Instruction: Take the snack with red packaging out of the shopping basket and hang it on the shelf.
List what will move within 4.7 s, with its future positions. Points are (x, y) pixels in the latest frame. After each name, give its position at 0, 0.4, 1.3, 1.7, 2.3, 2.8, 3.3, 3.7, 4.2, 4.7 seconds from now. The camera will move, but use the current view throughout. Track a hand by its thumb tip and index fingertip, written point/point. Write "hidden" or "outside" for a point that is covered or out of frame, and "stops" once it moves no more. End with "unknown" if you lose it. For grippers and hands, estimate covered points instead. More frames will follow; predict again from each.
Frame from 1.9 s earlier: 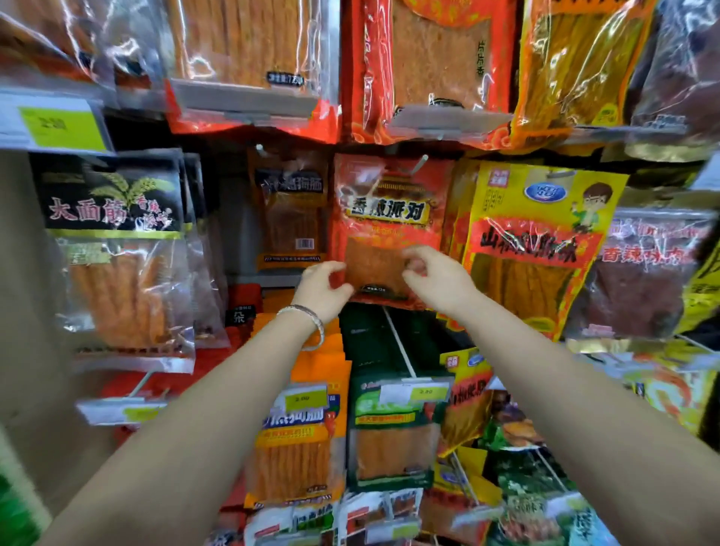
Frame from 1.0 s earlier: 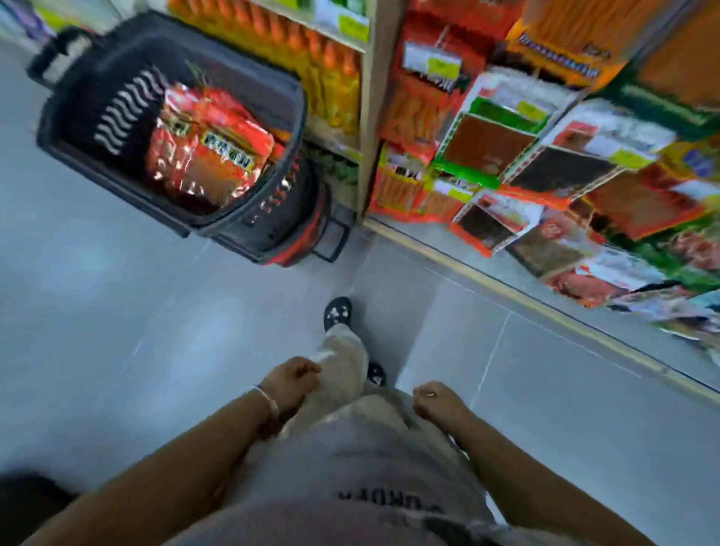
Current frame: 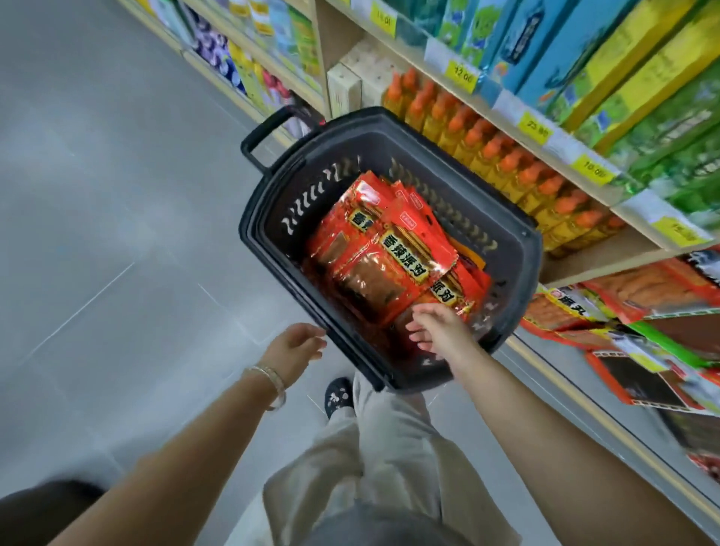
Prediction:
red spicy snack packet: (391, 270) (391, 270) (394, 243) (401, 266) (400, 272) (397, 257) (573, 335) outside hidden hidden
red spicy snack packet: (347, 231) (347, 231) (352, 214) (333, 236) (335, 243) (349, 227) (476, 205) outside hidden hidden
left hand: (315, 339)/(325, 332) (365, 267)/(371, 264) (361, 229)/(350, 224) (326, 209)/(318, 216) (325, 213)/(316, 217) (334, 215)/(336, 213) (466, 170)/(448, 172) outside unknown
right hand: (414, 312)/(410, 310) (415, 298)/(414, 298) (427, 247)/(415, 255) (423, 269)/(417, 281) (417, 281)/(419, 290) (412, 258)/(413, 267) (612, 365)/(599, 351) outside unknown

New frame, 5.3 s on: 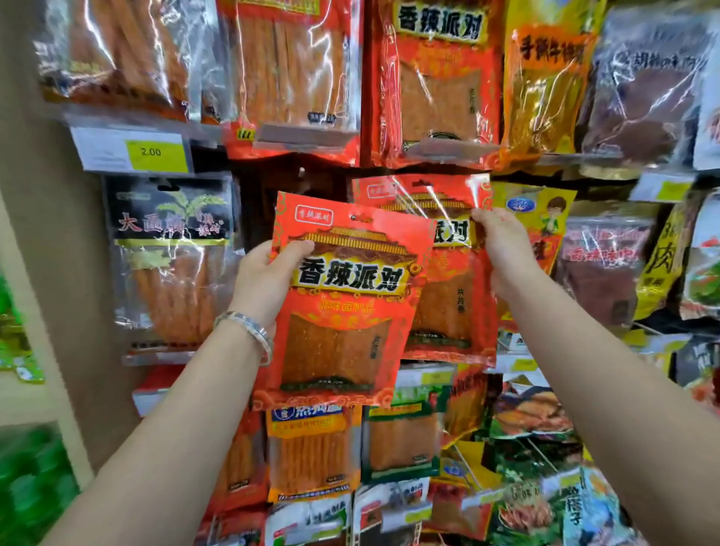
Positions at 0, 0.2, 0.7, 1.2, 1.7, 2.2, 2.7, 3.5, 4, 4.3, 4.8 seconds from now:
red spicy snack packet: (343, 304) (354, 298) (362, 287) (380, 279) (437, 256) (426, 268) (406, 255) (392, 243) (378, 303) stops
left hand: (312, 242)/(315, 245) (325, 240)/(325, 242) (332, 233)/(336, 236) (354, 224)/(355, 225) (402, 209)/(383, 157) (413, 215)/(385, 164) (374, 296)/(368, 262) (372, 293)/(370, 284) outside outside unknown
right hand: (469, 211)/(467, 221) (479, 209)/(474, 217) (447, 212)/(443, 227) (447, 211)/(439, 227) (470, 192)/(466, 207) (458, 203)/(460, 209) (430, 283)/(427, 249) (406, 275)/(402, 265) outside outside outside

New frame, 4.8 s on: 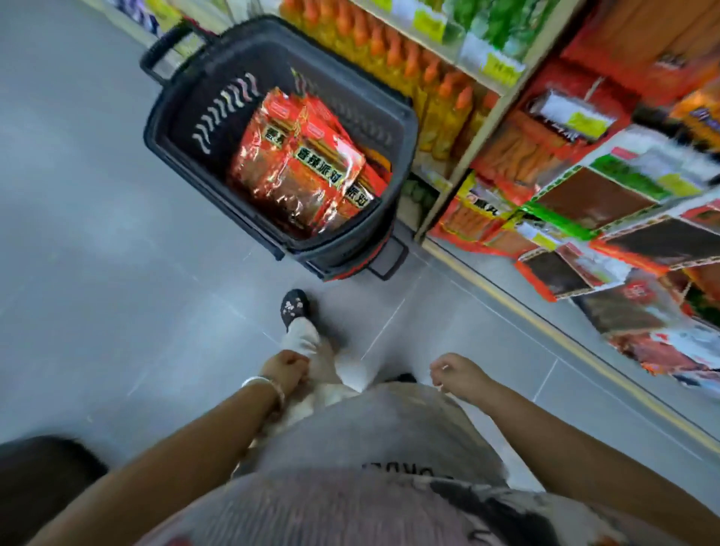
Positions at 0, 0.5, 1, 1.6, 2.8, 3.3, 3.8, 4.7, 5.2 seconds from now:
red spicy snack packet: (312, 182) (312, 182) (319, 185) (310, 148) (313, 181) (358, 146) (570, 334) hidden hidden
red spicy snack packet: (262, 146) (262, 146) (262, 146) (265, 148) (256, 139) (294, 112) (462, 169) outside hidden
left hand: (303, 365)/(311, 364) (239, 192)/(248, 196) (252, 151)/(255, 149) (255, 132)/(250, 144) (232, 104)/(229, 111) (245, 55)/(255, 69) (462, 77)/(456, 96) unknown
right hand: (431, 371)/(432, 377) (307, 181)/(303, 181) (331, 186)/(341, 199) (333, 138)/(332, 143) (328, 166)/(338, 176) (366, 149)/(366, 136) (618, 350)/(604, 330) unknown

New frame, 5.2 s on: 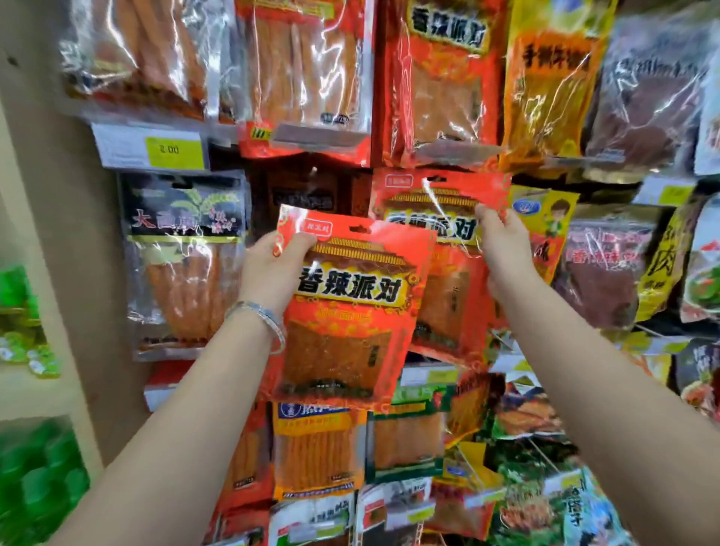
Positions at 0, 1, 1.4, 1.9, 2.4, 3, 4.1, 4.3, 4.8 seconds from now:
red spicy snack packet: (444, 265) (466, 259) hidden hidden hidden hidden hidden hidden hidden
red spicy snack packet: (343, 310) (409, 280) (470, 268) (459, 261) (422, 253) (401, 243) hidden hidden hidden
left hand: (315, 230)/(315, 243) (370, 209)/(370, 219) (411, 210)/(392, 156) (436, 211)/(420, 153) (386, 291)/(375, 266) (377, 293)/(359, 270) outside unknown
right hand: (478, 206)/(473, 215) (470, 205)/(453, 215) (482, 189)/(476, 208) (474, 182)/(467, 192) (440, 291)/(432, 256) (414, 272)/(409, 250) outside outside outside

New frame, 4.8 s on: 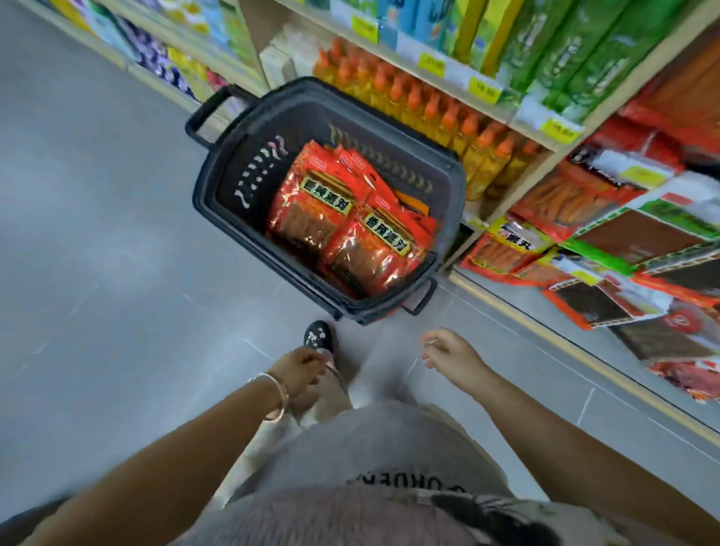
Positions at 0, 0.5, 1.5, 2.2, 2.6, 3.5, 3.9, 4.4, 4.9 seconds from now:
red spicy snack packet: (377, 250) (370, 240) (341, 223) (297, 217) (292, 199) outside outside hidden hidden
red spicy snack packet: (318, 208) (318, 208) (318, 208) (333, 197) (358, 226) outside hidden hidden hidden
left hand: (318, 366)/(328, 367) (298, 219)/(308, 216) (316, 187)/(312, 193) (266, 184)/(263, 192) (257, 172)/(257, 180) outside unknown
right hand: (429, 349)/(421, 343) (382, 223)/(395, 209) (356, 178)/(353, 185) (364, 204)/(368, 206) (369, 232)/(369, 229) outside unknown

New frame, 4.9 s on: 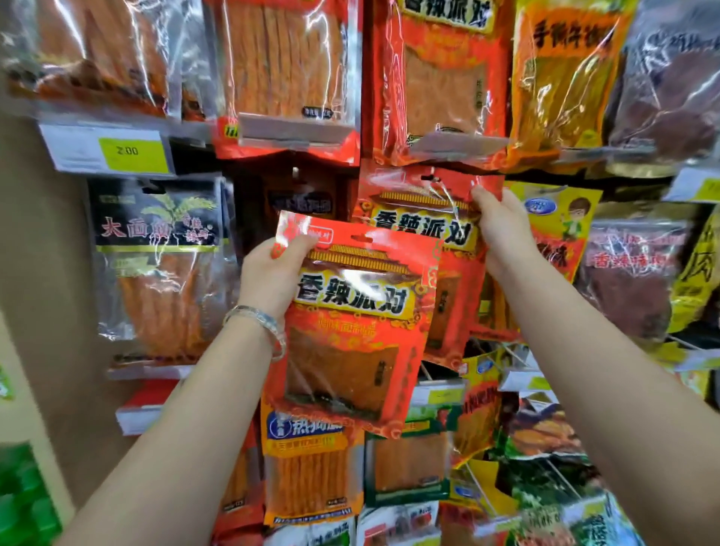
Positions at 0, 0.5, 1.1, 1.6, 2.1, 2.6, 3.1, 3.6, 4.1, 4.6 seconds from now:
red spicy snack packet: (351, 324) (372, 300) (432, 282) (449, 262) (415, 257) (395, 247) (397, 245) (387, 328) hidden hidden
red spicy snack packet: (433, 253) (448, 248) hidden hidden hidden hidden hidden hidden hidden hidden
left hand: (318, 232)/(306, 244) (341, 216)/(342, 229) (393, 207)/(361, 167) (404, 205)/(415, 135) (377, 294)/(377, 256) (373, 307)/(362, 266) (383, 313)/(377, 294) outside unknown
right hand: (469, 185)/(462, 183) (467, 218)/(478, 197) (480, 191)/(480, 198) (475, 168)/(475, 172) (450, 268)/(473, 225) (417, 282)/(411, 248) (412, 304)/(409, 290) outside unknown

